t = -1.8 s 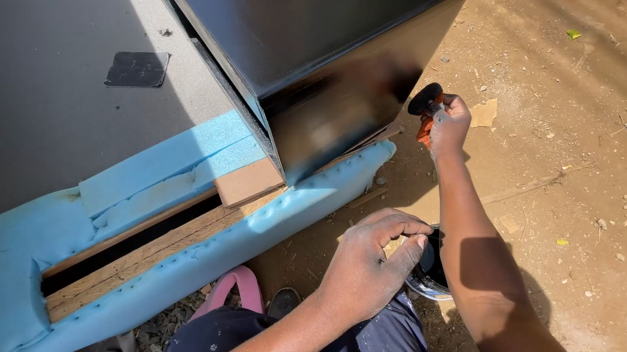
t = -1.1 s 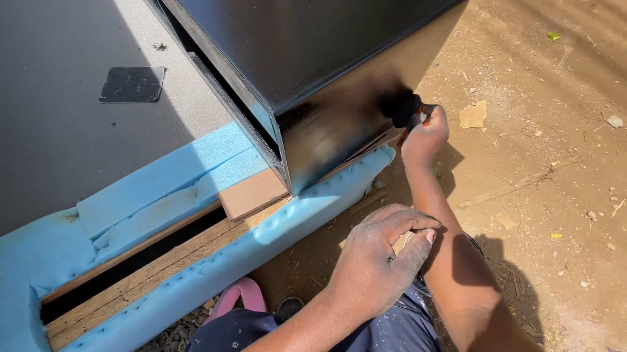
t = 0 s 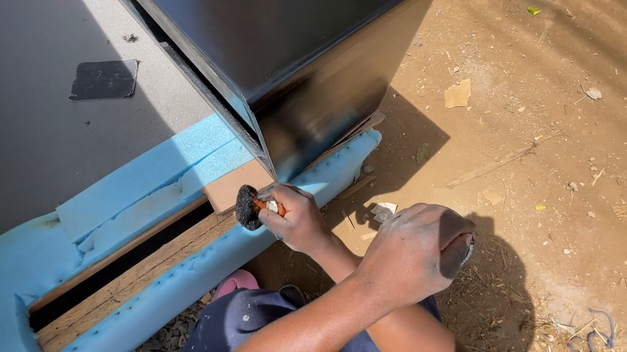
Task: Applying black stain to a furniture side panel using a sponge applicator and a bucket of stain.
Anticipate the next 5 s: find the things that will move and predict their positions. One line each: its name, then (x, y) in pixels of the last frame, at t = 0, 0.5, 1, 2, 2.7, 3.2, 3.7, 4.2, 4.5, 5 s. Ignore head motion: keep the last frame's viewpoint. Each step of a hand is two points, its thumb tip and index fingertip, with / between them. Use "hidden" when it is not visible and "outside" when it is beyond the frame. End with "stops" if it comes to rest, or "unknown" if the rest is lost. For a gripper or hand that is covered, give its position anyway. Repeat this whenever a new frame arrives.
black-stained sponge applicator with orange cloth: (256, 206) (448, 228) (423, 235) (431, 239) (367, 161) (324, 136) (437, 69) (322, 139) (410, 70) (414, 58)
left hand: (467, 236)/(469, 232) (401, 208)/(407, 203) (411, 207)/(413, 214) (410, 184)/(405, 208) (501, 200)/(498, 195) (477, 200)/(475, 188) (455, 205)/(462, 202) (474, 210)/(479, 208) (465, 202)/(474, 201) (443, 209)/(451, 206)
right hand: (262, 210)/(263, 202) (446, 230)/(453, 221) (427, 232)/(425, 230) (436, 239)/(427, 234) (373, 160)/(370, 137) (333, 142)/(332, 138) (439, 71)/(450, 56) (333, 144)/(330, 144) (415, 69)/(420, 69) (422, 59)/(424, 58)

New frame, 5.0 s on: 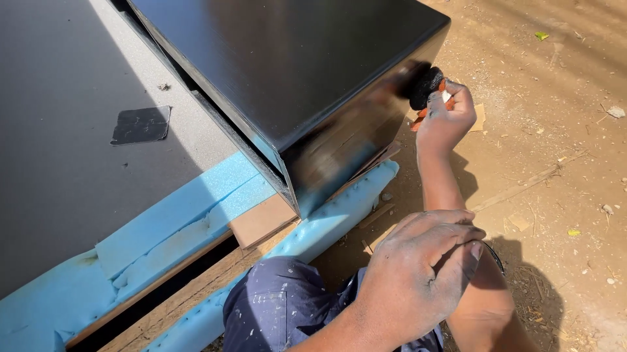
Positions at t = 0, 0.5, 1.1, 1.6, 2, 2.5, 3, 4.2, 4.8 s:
black-stained sponge applicator with orange cloth: (428, 92) (352, 169) (332, 178) (313, 186) (477, 39) (336, 141) (332, 144) (312, 236) (365, 181)
left hand: (473, 243)/(481, 239) (510, 253)/(512, 242) (532, 270)/(524, 221) (546, 266)/(542, 229) (539, 267)/(535, 232) (547, 279)/(548, 243) (560, 293)/(567, 278) outside/(587, 342) outside/(545, 316)
right hand: (436, 92)/(438, 91) (363, 171)/(361, 171) (348, 176)/(346, 175) (325, 182)/(325, 184) (481, 33)/(489, 26) (349, 144)/(344, 130) (344, 162)/(333, 148) (326, 226)/(310, 210) (369, 186)/(374, 155)

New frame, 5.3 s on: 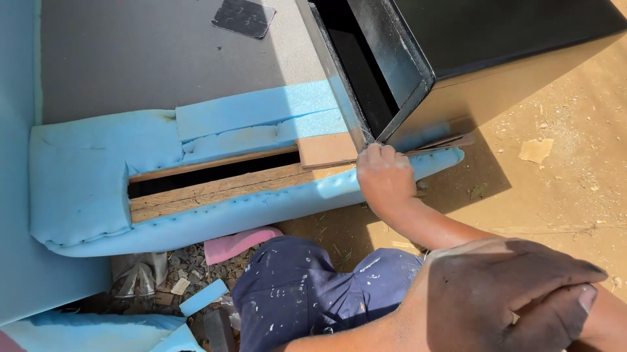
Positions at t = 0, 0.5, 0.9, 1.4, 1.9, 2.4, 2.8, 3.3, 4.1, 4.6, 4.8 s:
black-stained sponge applicator with orange cloth: (421, 175) (401, 193) (450, 223) (476, 250) (468, 268) (448, 261) (443, 259) (446, 271) (443, 274) (495, 306) (534, 333)
blue and white bucket of black stain: (471, 261) (471, 261) (471, 261) (471, 261) (471, 261) (471, 261) (471, 261) (471, 261) (471, 261) (472, 286) (533, 296)
left hand: (583, 292)/(604, 271) (480, 263)/(456, 285) (455, 242)/(443, 252) (448, 242)/(448, 242) (437, 249)/(432, 244) (427, 263)/(413, 249) (423, 267)/(414, 246) (431, 267)/(426, 256) (413, 288)/(415, 275) (422, 302)/(433, 271) (473, 330)/(462, 280)
right hand: (378, 159)/(371, 165) (407, 191)/(400, 181) (468, 216)/(457, 213) (483, 248)/(487, 247) (480, 274)/(480, 268) (453, 268)/(453, 261) (449, 267)/(449, 262) (449, 273)/(454, 273) (450, 269)/(447, 268) (522, 306)/(500, 297) (561, 346)/(549, 313)

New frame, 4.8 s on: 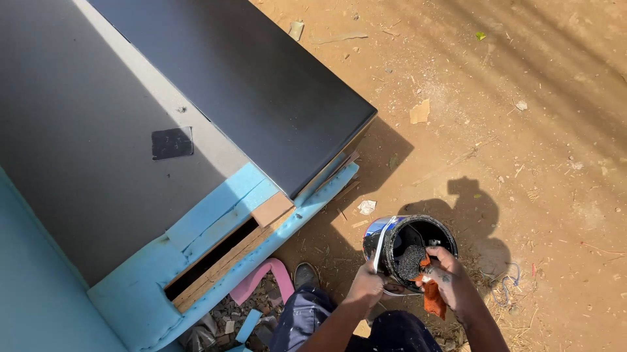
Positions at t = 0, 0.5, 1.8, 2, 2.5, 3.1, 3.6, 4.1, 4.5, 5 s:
black-stained sponge applicator with orange cloth: (418, 269) (402, 239) (433, 245) (452, 251) (436, 260) (385, 188) (328, 184) (400, 121) (327, 186) (306, 207)
blue and white bucket of black stain: (410, 251) (398, 232) (436, 218) (442, 219) (445, 220) (411, 204) (385, 202) (382, 209) (376, 215) (369, 219)
left hand: (385, 285)/(378, 256) (376, 273)/(365, 238) (423, 257)/(403, 225) (424, 260)/(404, 229) (429, 265)/(407, 228) (384, 248)/(365, 224) (360, 245)/(345, 219) (358, 249)/(358, 225) (349, 259)/(333, 238) (350, 269)/(334, 243)
right hand: (427, 272)/(426, 253) (403, 250)/(412, 235) (437, 244)/(438, 239) (446, 236)/(439, 238) (442, 257)/(435, 252) (384, 188)/(388, 177) (330, 187)/(332, 184) (404, 115)/(412, 108) (331, 192)/(332, 190) (313, 203)/(309, 202)

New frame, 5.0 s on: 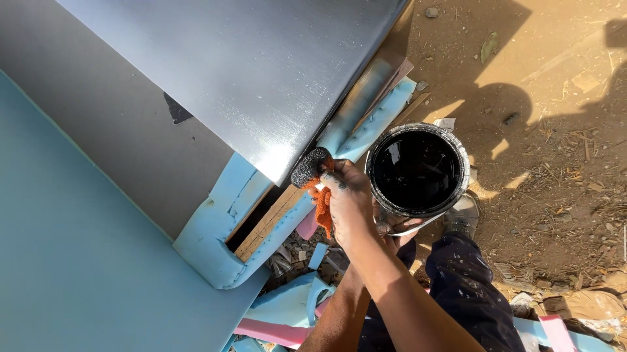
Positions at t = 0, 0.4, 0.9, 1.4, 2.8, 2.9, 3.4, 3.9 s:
black-stained sponge applicator with orange cloth: (315, 177) outside (334, 152) (346, 149) (487, 89) (491, 57) (428, 38) (432, 21)
blue and white bucket of black stain: (417, 172) (431, 157) (426, 160) (426, 169) (440, 130) (452, 117) (467, 90) (515, 67)
left hand: (392, 236)/(374, 199) (404, 216)/(396, 170) (400, 212)/(382, 185) (397, 224)/(383, 193) (419, 190)/(409, 151) (433, 180)/(414, 142) (492, 146)/(455, 126) (534, 124)/(486, 112)
right hand: (322, 172)/(319, 169) outside (336, 154)/(338, 153) (354, 145)/(353, 144) (501, 82)/(496, 58) (498, 52)/(493, 30) (443, 21)/(411, 33) (439, 13)/(432, 28)

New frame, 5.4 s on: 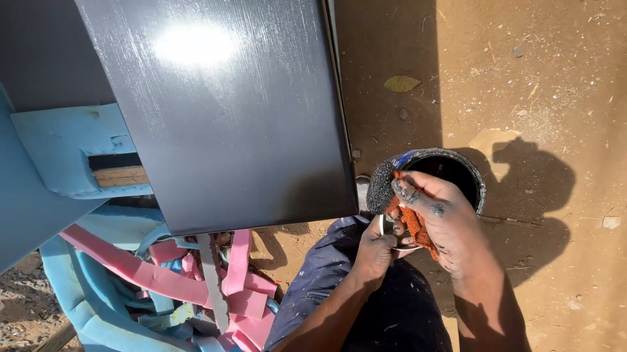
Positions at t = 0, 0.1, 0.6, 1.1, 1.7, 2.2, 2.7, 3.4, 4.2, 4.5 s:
black-stained sponge applicator with orange cloth: (391, 196) (380, 199) outside (366, 244) (581, 214) hidden hidden hidden hidden hidden
blue and white bucket of black stain: (437, 188) (442, 188) (460, 143) (444, 137) (460, 198) outside hidden hidden hidden hidden
left hand: (400, 240)/(402, 218) (409, 239)/(415, 228) (443, 208)/(417, 159) (451, 188)/(449, 174) (488, 268)/(434, 234) outside/(534, 320) unknown
right hand: (397, 192)/(387, 183) (377, 194)/(375, 180) outside (378, 240)/(373, 238) (585, 215)/(565, 167) unknown

